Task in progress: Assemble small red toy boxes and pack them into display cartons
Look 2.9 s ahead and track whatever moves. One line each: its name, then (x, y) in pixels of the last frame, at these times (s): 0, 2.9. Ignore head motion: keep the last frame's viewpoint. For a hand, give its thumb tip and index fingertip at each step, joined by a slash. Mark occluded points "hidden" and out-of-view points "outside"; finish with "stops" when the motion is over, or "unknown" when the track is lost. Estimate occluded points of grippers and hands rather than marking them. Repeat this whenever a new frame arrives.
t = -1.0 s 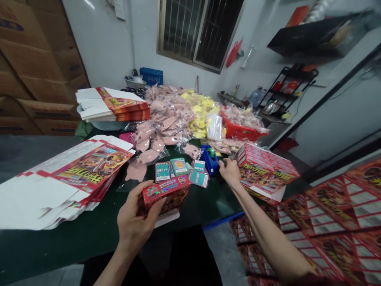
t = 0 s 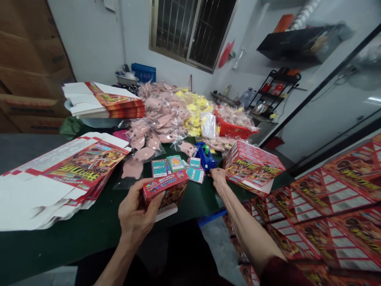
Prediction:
red toy box: (166, 193) (150, 188)
left hand: (160, 193)/(152, 181) (152, 187)/(149, 184)
right hand: (212, 163)/(212, 164) (213, 104)/(213, 102)

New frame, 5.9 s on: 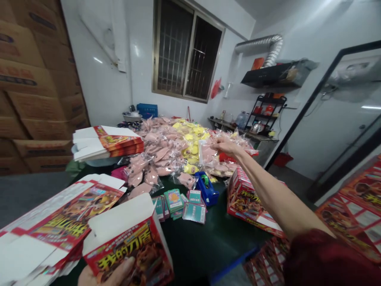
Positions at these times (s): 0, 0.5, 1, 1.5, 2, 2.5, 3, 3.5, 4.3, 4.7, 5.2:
red toy box: hidden (148, 270) (158, 273) (166, 275) (163, 253) (159, 263) (141, 272) (126, 275) (101, 285) outside outside
toy in clear plastic bag: (213, 143) (204, 170) (189, 217) (198, 219) (185, 218) (168, 234) hidden hidden hidden hidden hidden
right hand: (206, 144)/(209, 147) (160, 217)/(156, 205) (185, 217)/(184, 215) (179, 224)/(178, 216) (182, 238)/(179, 204) (179, 233)/(165, 212) (172, 280)/(164, 265) (198, 216)/(197, 215) (193, 197)/(187, 194) (179, 211)/(179, 201) (178, 204)/(176, 200)

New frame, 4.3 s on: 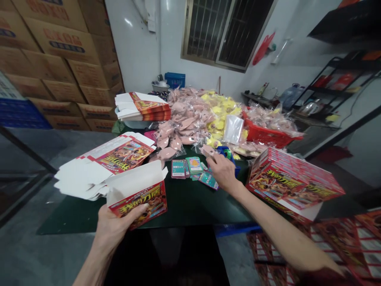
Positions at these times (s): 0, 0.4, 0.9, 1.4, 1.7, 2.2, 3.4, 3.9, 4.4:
red toy box: (139, 201) (137, 201) (139, 202) (141, 203) (140, 203) (132, 201) (129, 202) (129, 203) (151, 198)
colorful trading cards: (194, 164) (194, 164) (194, 164) (194, 164) (193, 164) (194, 163) (204, 156) (184, 192) (179, 191)
left hand: (146, 205)/(140, 194) (143, 203)/(138, 193) (145, 205)/(141, 192) (144, 208)/(141, 196) (143, 209)/(141, 196) (137, 202)/(132, 192) (133, 202)/(126, 190) (135, 205)/(126, 190) (155, 209)/(149, 201)
right hand: (212, 163)/(206, 161) (196, 174)/(198, 166) (196, 168)/(195, 165) (194, 167)/(193, 168) (194, 166)/(193, 166) (199, 160)/(197, 161) (211, 160)/(211, 164) (190, 191)/(190, 179) (185, 195)/(180, 192)

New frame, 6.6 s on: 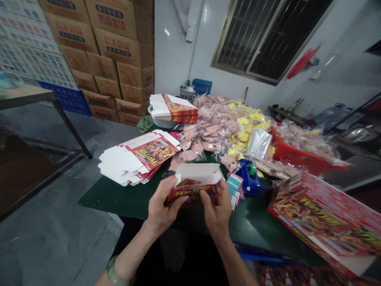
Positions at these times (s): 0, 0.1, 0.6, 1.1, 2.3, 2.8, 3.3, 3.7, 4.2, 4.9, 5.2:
red toy box: (195, 191) (192, 192) (192, 196) (193, 199) (190, 200) (190, 194) (188, 188) (188, 188) (189, 189) (189, 189) (190, 192)
left hand: (182, 197)/(175, 179) (180, 194)/(176, 178) (181, 183)/(178, 171) (176, 191)/(178, 189) (185, 203)/(188, 195) (185, 197)/(189, 193) (184, 191)/(184, 186) (184, 191)/(184, 185) (182, 190)/(182, 184) (184, 192)/(194, 182) (183, 191)/(190, 181)
right hand: (204, 193)/(217, 176) (202, 192)/(214, 176) (214, 201)/(211, 195) (213, 205)/(208, 192) (205, 206)/(207, 191) (264, 177)/(263, 178) (260, 175)/(260, 177) (263, 184)/(262, 184) (241, 192)/(239, 199) (194, 189)/(193, 202) (188, 205)/(191, 216)

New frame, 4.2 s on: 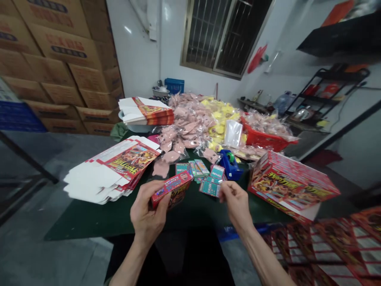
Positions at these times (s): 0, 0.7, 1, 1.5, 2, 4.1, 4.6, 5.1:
red toy box: (173, 190) (172, 190) (174, 193) (207, 214) (281, 228) hidden hidden hidden
red toy box: (124, 160) (124, 160) (124, 160) (124, 160) (124, 160) (124, 160) (127, 162) (136, 168)
left hand: (166, 193)/(164, 186) (168, 194)/(176, 181) (166, 193)/(172, 182) (199, 211)/(200, 187) (269, 222)/(273, 198) unknown
right hand: (222, 180)/(221, 187) (176, 188)/(178, 201) (175, 205)/(181, 215) (216, 215)/(214, 204) (289, 227)/(294, 218) (309, 187)/(319, 173) (156, 150)/(153, 147) (138, 142)/(143, 145)

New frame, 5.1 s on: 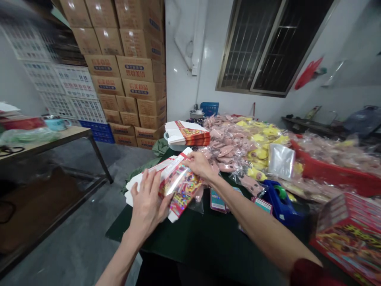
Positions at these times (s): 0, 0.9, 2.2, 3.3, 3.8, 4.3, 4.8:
red toy box: (176, 184) (215, 213) (232, 226) (233, 232) (231, 233) (234, 235) (231, 236)
left hand: (170, 192)/(164, 174) (208, 215)/(207, 209) (215, 217)/(224, 215) (221, 237)/(231, 221) (228, 233)/(233, 230) (227, 235)/(237, 231) (232, 240)/(239, 234)
right hand: (183, 162)/(186, 165) (233, 207)/(241, 200) (257, 227)/(251, 217) (256, 233)/(252, 224) (254, 235)/(253, 229) (244, 233)/(257, 238) (246, 236)/(251, 243)

